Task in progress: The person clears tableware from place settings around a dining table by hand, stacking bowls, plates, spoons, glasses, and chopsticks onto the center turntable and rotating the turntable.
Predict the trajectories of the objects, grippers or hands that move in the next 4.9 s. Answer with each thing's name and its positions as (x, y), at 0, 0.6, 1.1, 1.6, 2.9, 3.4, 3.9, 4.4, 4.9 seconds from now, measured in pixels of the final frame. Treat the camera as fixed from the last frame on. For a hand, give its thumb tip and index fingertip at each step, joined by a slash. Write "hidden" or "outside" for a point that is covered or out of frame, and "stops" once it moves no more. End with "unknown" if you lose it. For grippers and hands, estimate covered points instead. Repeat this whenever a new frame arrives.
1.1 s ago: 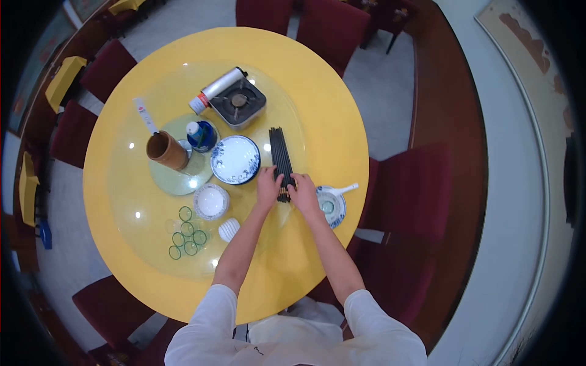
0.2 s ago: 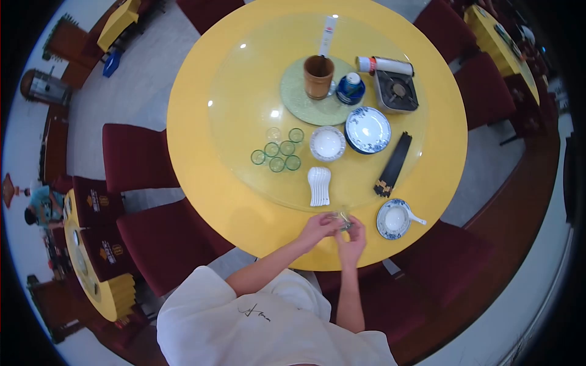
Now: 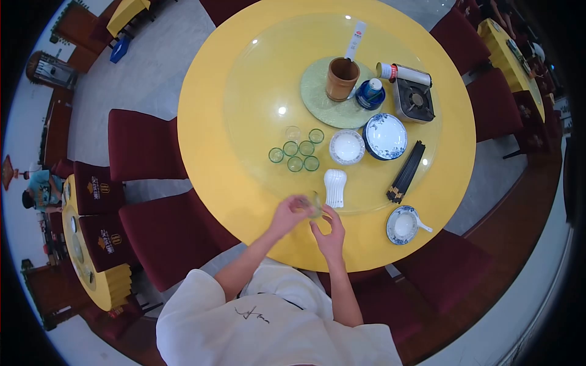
green-rimmed drinking glass: (314, 208) (270, 133) (279, 136) stops
small white bowl: (403, 225) (403, 225) (403, 225) (403, 225) (379, 223) (348, 150) stops
left hand: (311, 210)/(306, 198) (275, 141)/(266, 127) (283, 145)/(279, 129) (282, 149)/(284, 130) (378, 224)/(380, 210) (341, 148)/(337, 137) (342, 147)/(339, 134) (344, 143)/(344, 129) (397, 231)/(395, 225)
right hand: (318, 221)/(324, 209) (322, 229)/(320, 226) (334, 227)/(336, 222) (411, 238)/(418, 237) (389, 237)/(392, 234) (363, 163)/(366, 160) (360, 157)/(366, 152) (361, 168)/(367, 166) (416, 245)/(420, 242)

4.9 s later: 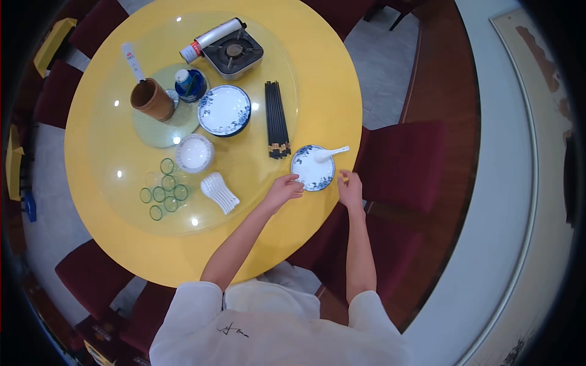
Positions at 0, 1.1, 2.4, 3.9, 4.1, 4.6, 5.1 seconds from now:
white ceramic spoon: (329, 154) (228, 205) (211, 200) hidden hidden hidden hidden
blue floral plate: (312, 168) (312, 168) (312, 168) (244, 123) (226, 109) (220, 107) (217, 108)
left hand: (302, 184)/(299, 178) (228, 200)/(218, 194) (209, 197)/(199, 189) (226, 122)/(215, 113) (207, 109)/(200, 99) (204, 109)/(200, 100) (192, 124)/(186, 115)
right hand: (340, 177)/(343, 171) (237, 223)/(241, 219) (223, 213)/(225, 209) (269, 125)/(270, 118) (249, 111)/(252, 106) (243, 109)/(246, 103) (243, 109)/(250, 104)

